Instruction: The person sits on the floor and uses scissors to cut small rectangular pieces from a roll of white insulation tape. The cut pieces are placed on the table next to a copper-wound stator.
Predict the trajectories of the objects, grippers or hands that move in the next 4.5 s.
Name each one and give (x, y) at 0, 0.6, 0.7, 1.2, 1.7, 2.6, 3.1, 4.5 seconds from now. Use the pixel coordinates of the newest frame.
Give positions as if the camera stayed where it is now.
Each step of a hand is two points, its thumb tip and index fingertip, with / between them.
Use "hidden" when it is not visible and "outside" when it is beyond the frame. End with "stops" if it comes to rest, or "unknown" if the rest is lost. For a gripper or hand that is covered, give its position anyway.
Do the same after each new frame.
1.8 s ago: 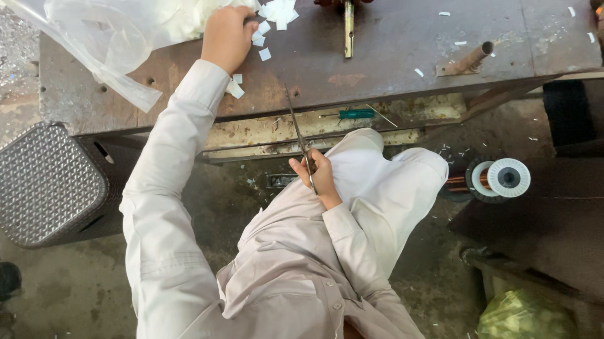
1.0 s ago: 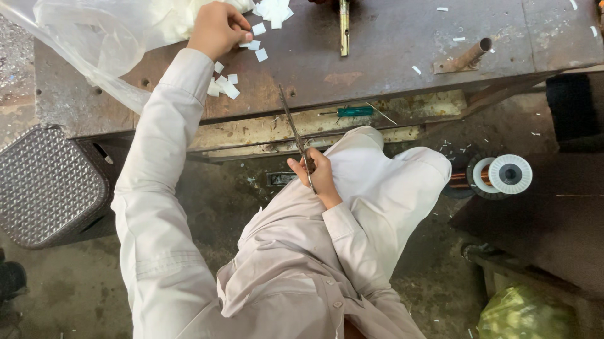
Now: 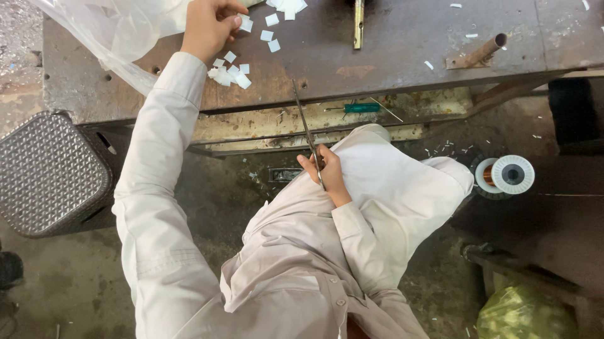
large metal scissors: (310, 141) (350, 96) (350, 81) (373, 110) (321, 117) (391, 91) (371, 95) (379, 92)
small white insulation square: (245, 24) (288, 85) (296, 96) (309, 109) (319, 106) (335, 101) (325, 106) (330, 107)
small white insulation square: (274, 45) (274, 45) (274, 45) (274, 45) (274, 45) (301, 72) (325, 106) hidden
left hand: (237, 18)/(242, 13) (286, 86)/(287, 72) (295, 97)/(295, 85) (298, 108)/(299, 96) (313, 104)/(313, 94) (315, 105)/(305, 73) (318, 100)/(319, 87) (287, 42)/(285, 41)
right hand: (300, 157)/(317, 164) (308, 119)/(319, 116) (308, 106)/(318, 100) (318, 111)/(327, 112) (318, 115)/(327, 118) (339, 104)/(352, 107) (331, 107)/(343, 108) (333, 110)/(348, 109)

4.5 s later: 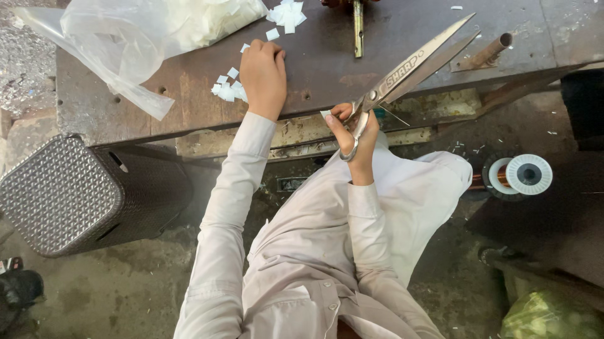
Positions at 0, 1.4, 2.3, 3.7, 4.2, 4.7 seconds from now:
large metal scissors: (376, 96) (378, 105) (372, 102) (301, 152) stops
small white insulation square: (327, 115) (327, 114) (325, 110) hidden (293, 125) (293, 127)
left hand: (281, 54)/(279, 53) (317, 111)/(321, 98) (318, 114)/(318, 105) (278, 96)/(281, 89) (292, 131)/(292, 124) (292, 130)/(292, 124)
right hand: (330, 118)/(346, 116) (328, 117)/(343, 117) (330, 114)/(341, 115) (280, 178)/(289, 172) (279, 177)/(298, 169) (289, 173)/(302, 170)

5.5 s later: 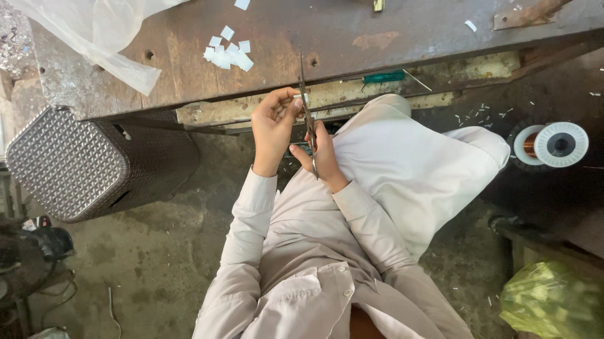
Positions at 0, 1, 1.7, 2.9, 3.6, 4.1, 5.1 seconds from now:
small white insulation square: (243, 4) hidden hidden (244, 2) (296, 78) (300, 86) (244, 50)
left hand: (298, 102)/(297, 91) (298, 101)/(297, 92) (301, 100)/(301, 92) (253, 2)/outside (297, 85)/(294, 70) (294, 88)/(293, 79) (236, 47)/(246, 38)
right hand: (289, 148)/(309, 138) (300, 143)/(315, 147) (298, 137)/(313, 143) (294, 138)/(308, 137) (289, 140)/(306, 139) (293, 141)/(312, 143) (296, 138)/(313, 141)

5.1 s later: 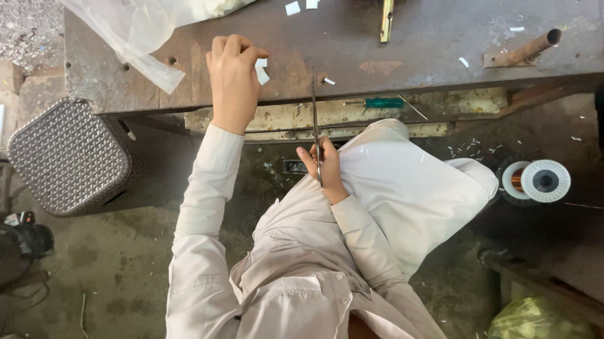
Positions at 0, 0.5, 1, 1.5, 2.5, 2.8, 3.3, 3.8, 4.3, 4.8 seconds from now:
large metal scissors: (316, 130) (330, 133) (379, 196) (339, 195) (424, 155) (442, 161) (447, 141) (444, 140) (409, 99) outside
left hand: (254, 60)/(264, 52) (273, 166)/(282, 159) (262, 235)/(265, 230) (246, 220)/(249, 217) (312, 149)/(320, 147) outside outside outside outside outside
right hand: (299, 149)/(315, 154) (309, 155)/(321, 159) (393, 207)/(402, 216) (349, 214)/(361, 208) (411, 171)/(426, 173) (422, 174)/(435, 178) (428, 163)/(445, 169) (428, 161)/(444, 165) (369, 112)/(377, 108) (423, 36)/(446, 28)

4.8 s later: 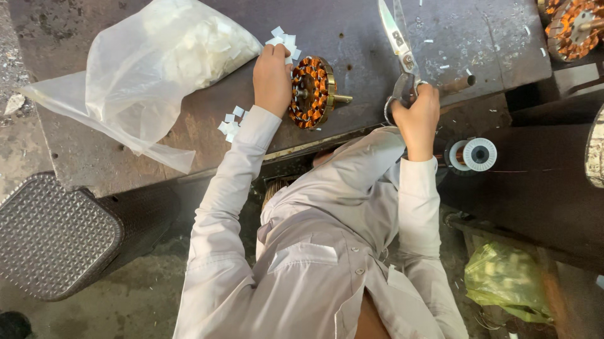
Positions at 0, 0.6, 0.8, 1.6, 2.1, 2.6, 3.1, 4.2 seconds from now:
large metal scissors: (406, 60) (389, 52) (389, 52) (389, 52) (396, 79) (345, 172) (324, 164) (321, 172)
copper-wound stator with shaft: (311, 92) (315, 100) (320, 101) (349, 64) stops
small white insulation square: hidden hidden (271, 58) (302, 92) (320, 112) (319, 123) (317, 138) (315, 138)
left hand: (288, 66)/(286, 55) (283, 61)/(278, 59) (272, 60)/(267, 54) (285, 81)/(285, 79) (316, 115)/(318, 110) (315, 128)/(314, 124) (313, 142)/(312, 138) (315, 139)/(317, 138)
right hand: (395, 99)/(413, 91) (319, 114)/(315, 93) (343, 107)/(337, 95) (366, 59)/(350, 20) (385, 123)/(401, 108) (331, 192)/(342, 191) (310, 189)/(319, 168) (317, 192)/(324, 191)

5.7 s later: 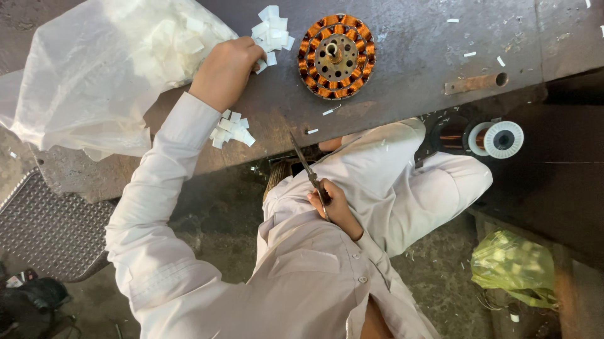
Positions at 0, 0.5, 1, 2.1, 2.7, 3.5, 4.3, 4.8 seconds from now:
small white insulation square: (261, 66) (254, 80) (245, 84) (250, 68) hidden hidden hidden hidden
small white insulation square: (271, 58) (271, 58) (271, 58) (271, 58) (265, 53) (249, 70) (245, 71) hidden
left hand: (251, 63)/(260, 59) (252, 79)/(251, 73) (242, 71)/(246, 68) (251, 83)/(247, 84) (268, 60)/(262, 48) (244, 63)/(250, 59) (231, 67)/(249, 58) (256, 82)/(255, 72)

